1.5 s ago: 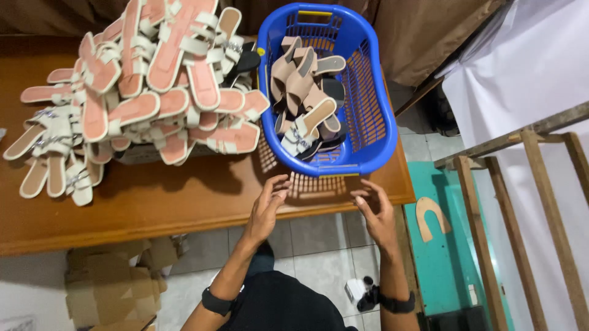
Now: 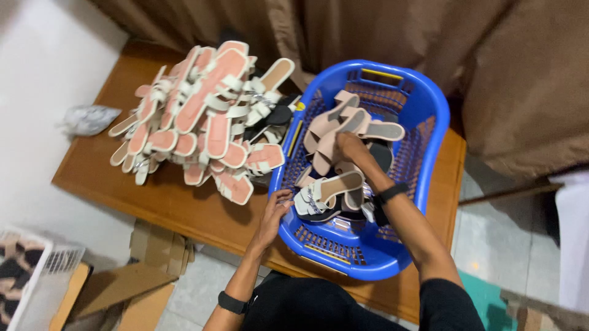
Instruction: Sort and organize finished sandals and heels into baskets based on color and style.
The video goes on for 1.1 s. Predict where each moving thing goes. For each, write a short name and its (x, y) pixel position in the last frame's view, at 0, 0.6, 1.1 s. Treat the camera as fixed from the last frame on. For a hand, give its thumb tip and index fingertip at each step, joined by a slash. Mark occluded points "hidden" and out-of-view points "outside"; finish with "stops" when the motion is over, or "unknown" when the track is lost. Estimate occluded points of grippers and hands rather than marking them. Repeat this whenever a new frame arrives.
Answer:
beige heeled sandal: (337, 140) (297, 215) (107, 330)
left hand: (286, 201)/(289, 191) (278, 241)/(285, 210) outside/(143, 294)
right hand: (339, 145)/(341, 142) (302, 210)/(309, 198) (131, 317)/(131, 297)

